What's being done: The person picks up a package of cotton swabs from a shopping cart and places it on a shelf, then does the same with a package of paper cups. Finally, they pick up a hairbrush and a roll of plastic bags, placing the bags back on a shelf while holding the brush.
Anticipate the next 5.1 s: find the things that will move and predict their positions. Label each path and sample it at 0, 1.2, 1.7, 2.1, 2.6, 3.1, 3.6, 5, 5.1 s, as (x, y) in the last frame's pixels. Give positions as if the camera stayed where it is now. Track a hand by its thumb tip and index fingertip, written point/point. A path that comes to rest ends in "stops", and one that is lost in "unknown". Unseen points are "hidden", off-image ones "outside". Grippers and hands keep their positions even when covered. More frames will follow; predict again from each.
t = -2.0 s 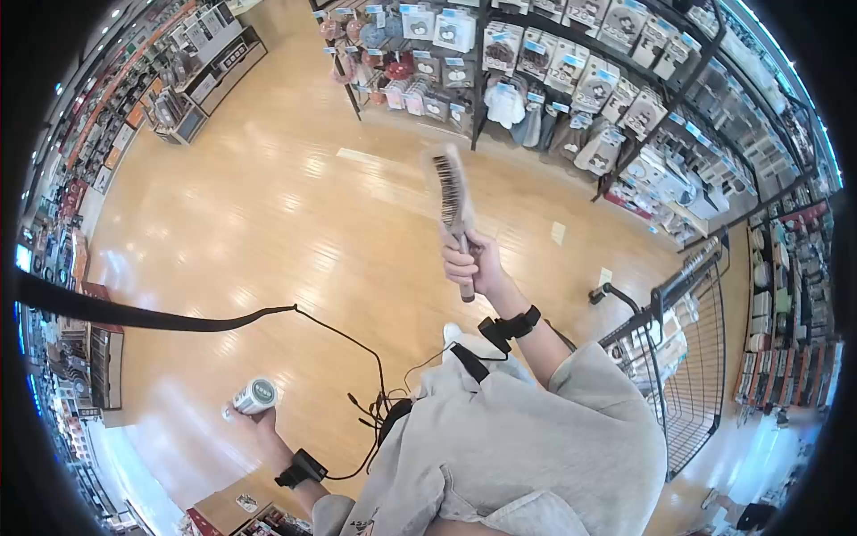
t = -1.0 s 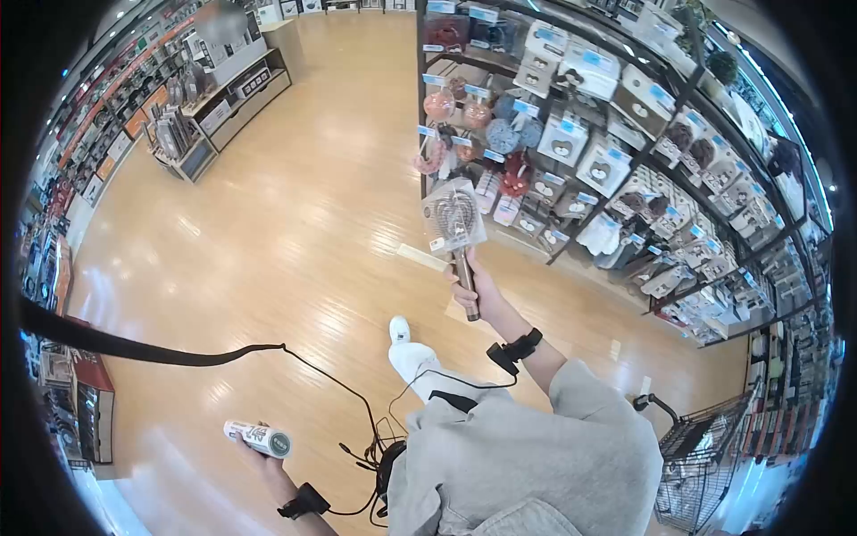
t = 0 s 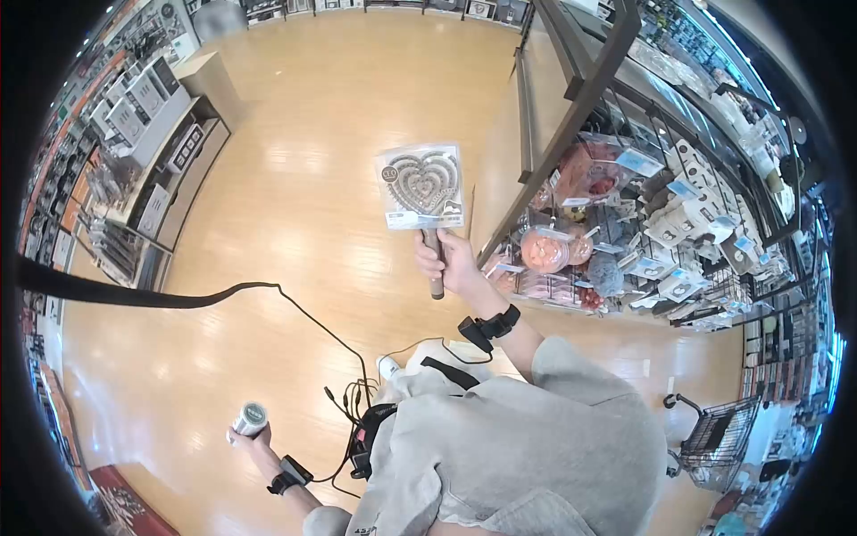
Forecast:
heart-shaped hairbrush in clear packaging: (423, 198) (420, 13) (477, 19) (512, 39) (566, 24) (610, 47) (657, 63) (738, 156) (743, 161)
white roll of plastic bags: (249, 421) (257, 63) (350, 19) outside (478, 4) (549, 20) (581, 34) (684, 106) (691, 115)
left hand: (228, 424)/(239, 416) (288, 70)/(294, 75) (349, 11)/(350, 15) outside outside/(481, 2) (552, 14)/(552, 20) (583, 28)/(583, 32) (687, 103)/(686, 107) (694, 112)/(692, 116)
right hand: (440, 225)/(420, 240) (410, 18)/(404, 23) (475, 20)/(459, 21) (515, 40)/(507, 37) (560, 23)/(553, 23) (607, 46)/(602, 46) (652, 60)/(649, 60) (738, 155)/(735, 155) (743, 159)/(740, 159)

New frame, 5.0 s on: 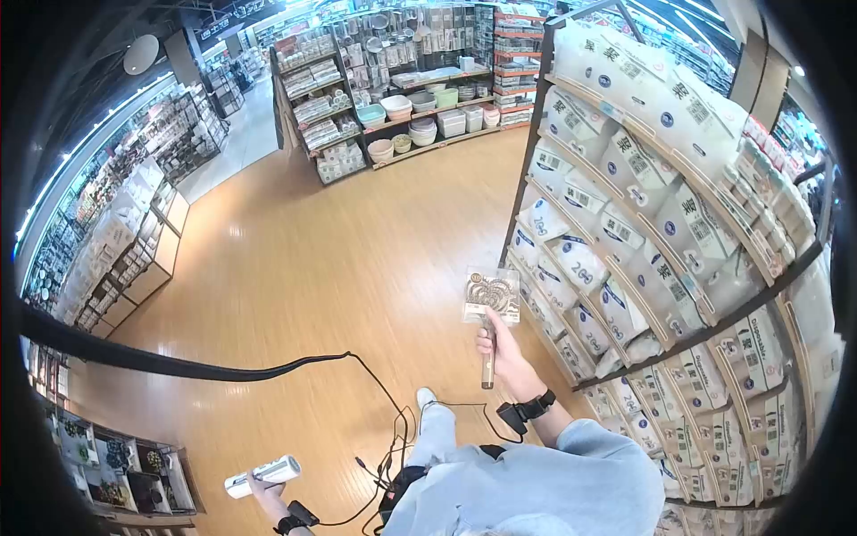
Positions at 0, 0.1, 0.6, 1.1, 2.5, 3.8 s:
heart-shaped hairbrush in clear packaging: (490, 307) (477, 270) (455, 160) (410, 96) (305, 82) (248, 105)
white roll of plastic bags: (262, 477) (260, 439) (286, 243) (279, 217) (243, 134) (215, 128)
left hand: (246, 470)/(255, 464) (244, 430)/(253, 427) (281, 236)/(286, 241) (268, 212)/(275, 215) (246, 132)/(244, 137) (217, 129)/(212, 127)
right hand: (490, 310)/(486, 320) (477, 274)/(473, 284) (454, 164)/(451, 174) (407, 102)/(407, 106) (307, 86)/(308, 87) (248, 107)/(247, 109)

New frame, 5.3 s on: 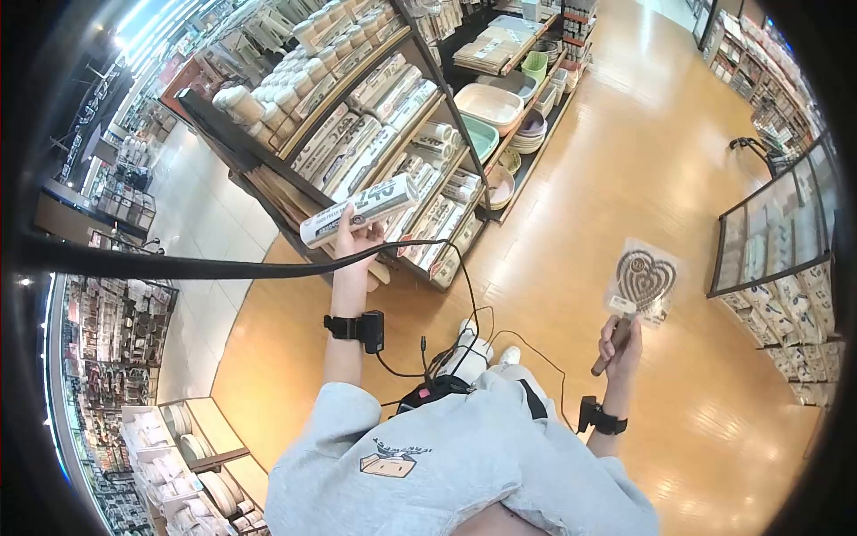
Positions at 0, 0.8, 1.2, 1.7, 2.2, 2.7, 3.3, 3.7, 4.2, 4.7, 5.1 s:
heart-shaped hairbrush in clear packaging: (639, 291) (653, 164) (603, 114) (583, 104) (590, 113) (595, 110) (594, 115) (621, 92) (689, 86) (665, 56) (683, 39)
white roll of plastic bags: (358, 210) (344, 136) (330, 142) (334, 138) (341, 125) (341, 125) (341, 125) hidden hidden hidden hidden
left hand: (348, 207)/(358, 210) (342, 126)/(346, 136) (323, 138)/(328, 141) (339, 138)/(349, 142) (362, 117)/(358, 123) (362, 117)/(348, 108) (356, 116)/(333, 112) (354, 137)/(337, 138) (435, 86)/(422, 79) (622, 32)/(624, 32) (675, 21)/(677, 26)
right hand: (637, 315)/(611, 331) (661, 183)/(644, 188) (616, 127)/(604, 145) (595, 115)/(586, 131) (600, 125)/(591, 144) (604, 123)/(595, 143) (607, 124)/(597, 144) (626, 104)/(622, 115) (691, 92)/(684, 99) (669, 63)/(667, 64) (684, 43)/(682, 46)

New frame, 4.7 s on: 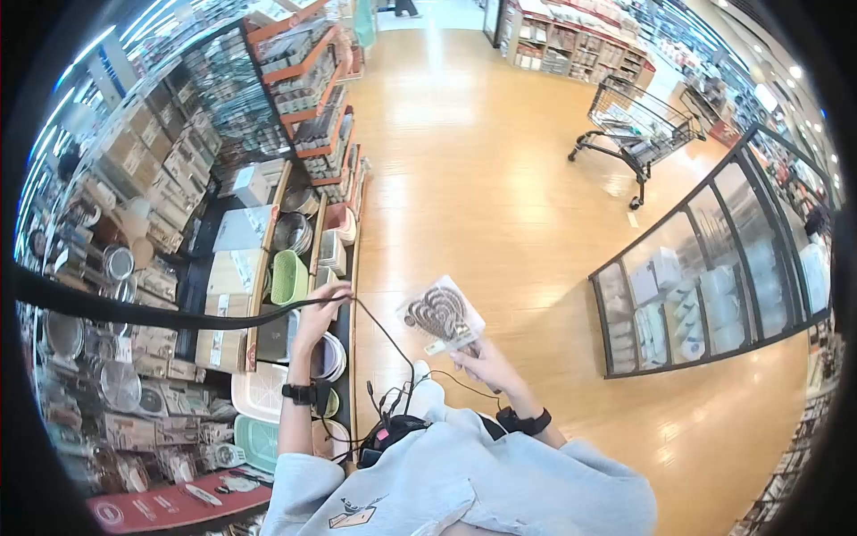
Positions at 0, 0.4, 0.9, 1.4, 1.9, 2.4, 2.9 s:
heart-shaped hairbrush in clear packaging: (443, 319) (480, 184) (548, 82) (491, 47) (468, 31) (444, 11) (406, 3)
left hand: (342, 302)/(347, 291) (452, 151)/(461, 151) (476, 61)/(470, 57) (477, 33)/(480, 34) (456, 20)/(456, 21) (434, 1)/(433, 3) outside
right hand: (453, 354)/(451, 341) (483, 208)/(478, 211) (535, 93)/(532, 94) (495, 61)/(496, 62) (474, 44)/(475, 45) (458, 20)/(462, 22) (419, 9)/(424, 10)

